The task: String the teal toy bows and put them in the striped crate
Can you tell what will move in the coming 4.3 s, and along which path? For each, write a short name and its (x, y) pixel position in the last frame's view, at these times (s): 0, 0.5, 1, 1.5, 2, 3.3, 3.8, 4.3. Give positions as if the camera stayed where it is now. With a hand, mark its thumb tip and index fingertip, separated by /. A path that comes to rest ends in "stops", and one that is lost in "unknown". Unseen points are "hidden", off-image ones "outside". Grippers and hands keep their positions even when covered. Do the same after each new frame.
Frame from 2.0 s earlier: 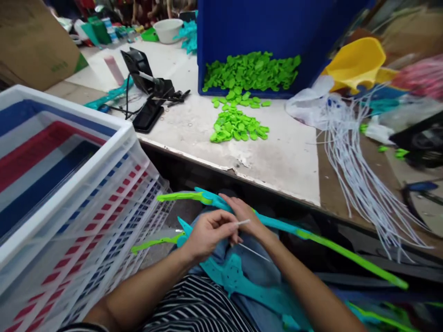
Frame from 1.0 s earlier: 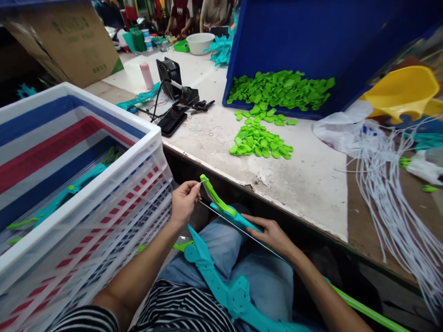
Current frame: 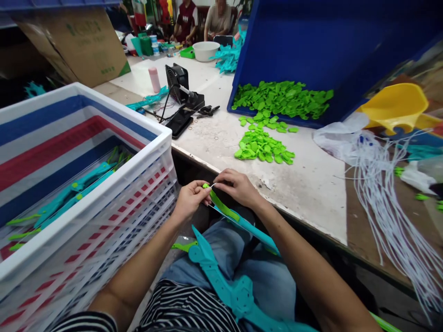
teal toy bow with green tips: (267, 242) (275, 244) (289, 248) (286, 247) (287, 249) (277, 249) stops
teal toy bow with green tips: (242, 297) (242, 297) (242, 297) (242, 297) (242, 297) (242, 297) (242, 299) (238, 307)
white bowstring: (267, 243) (271, 238) (334, 265) (335, 262) (337, 262) (260, 271) (262, 277) (262, 277)
left hand: (215, 187)/(210, 186) (216, 190)/(221, 190) (219, 174)/(218, 175) (229, 177)/(222, 179) (225, 175)/(222, 178) (206, 217)/(210, 209) (231, 267)/(231, 259) (250, 304)/(245, 286)
right hand: (214, 182)/(211, 182) (266, 145)/(264, 151) (221, 183)/(218, 185) (226, 178)/(220, 174) (225, 177)/(221, 176) (269, 252)/(272, 235) (261, 161)/(263, 159) (311, 208)/(310, 214)

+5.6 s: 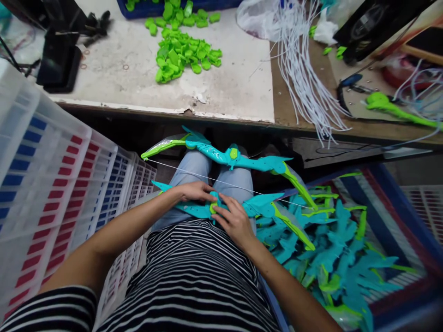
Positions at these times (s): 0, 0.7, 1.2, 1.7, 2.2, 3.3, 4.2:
teal toy bow with green tips: (215, 208) (217, 209) (221, 205) (221, 199) (222, 200) (220, 201) (217, 207)
small green plastic cap: (213, 209) (217, 209) (221, 200) hidden hidden hidden hidden
small green plastic cap: hidden hidden (214, 53) (249, 97) (257, 105) (219, 201) (216, 200)
left hand: (220, 202)/(216, 201) (216, 212)/(219, 197) (216, 217)/(221, 198) (227, 206)/(216, 202) (230, 199)/(219, 198) (226, 192)/(217, 198) (206, 211)/(225, 209)
right hand: (213, 213)/(211, 208) (231, 163)/(226, 161) (213, 59)/(210, 59) (250, 92)/(249, 94) (264, 101)/(265, 101) (220, 207)/(214, 203) (324, 159)/(315, 157)

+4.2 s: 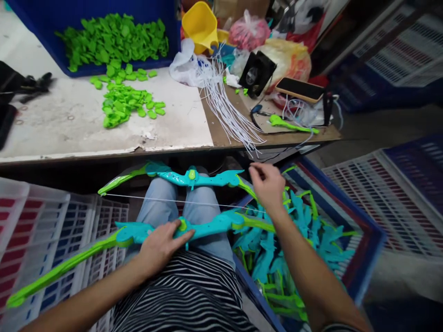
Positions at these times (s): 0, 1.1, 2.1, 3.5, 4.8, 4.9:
teal toy bow with green tips: (183, 231) (171, 234) (175, 237) (187, 241) (173, 269) (171, 269)
white bowstring: (248, 152) (250, 185) (258, 197) (154, 266) (156, 268) (153, 273)
small green plastic cap: (182, 224) (171, 234) (175, 236) hidden hidden hidden
left hand: (174, 238)/(192, 230) (254, 258)/(258, 261) (246, 257)/(247, 261) (68, 219)/(79, 216) (75, 217)/(76, 213) (73, 220)/(74, 215)
right hand: (248, 169)/(245, 168) (278, 256)/(274, 255) (270, 257)/(276, 245) (166, 236)/(158, 223) (111, 214)/(100, 207) (79, 212)/(72, 207)

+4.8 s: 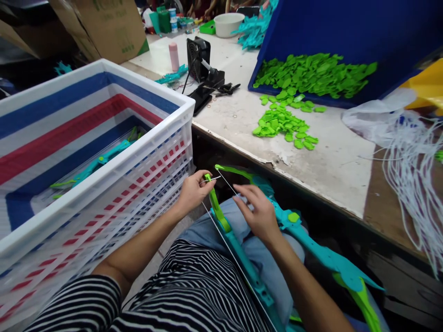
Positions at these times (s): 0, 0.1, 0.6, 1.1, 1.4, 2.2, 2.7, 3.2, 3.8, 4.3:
teal toy bow with green tips: (292, 221) (292, 221) (292, 221) (292, 221) (292, 221) (292, 221) (292, 221) (292, 221) (292, 221) (288, 233)
teal toy bow with green tips: (260, 290) (259, 289) (243, 265) (224, 240) (237, 262) (250, 279) (254, 296) (260, 301) (275, 306) hidden
white bowstring: (294, 267) (294, 267) (294, 267) (294, 267) (294, 267) (294, 267) (294, 267) (294, 267) (294, 267) (287, 220)
white bowstring: (242, 270) (241, 271) (239, 244) (211, 171) (235, 246) (243, 254) (226, 268) (227, 267) (239, 281) hidden
left hand: (214, 181)/(213, 178) (213, 182)/(212, 179) (211, 182)/(219, 181) (210, 166)/(212, 166) (216, 171)/(213, 173) (215, 179)/(221, 180) (211, 192)/(209, 202) (207, 197)/(210, 202) (199, 187)/(201, 190) unknown
right hand: (235, 199)/(230, 187) (223, 182)/(220, 175) (254, 151)/(255, 157) (209, 183)/(206, 182) (217, 177)/(215, 178) (218, 175)/(213, 176) (215, 187)/(214, 191) (214, 199)/(212, 203) (249, 207)/(249, 203) (280, 233)/(276, 217)

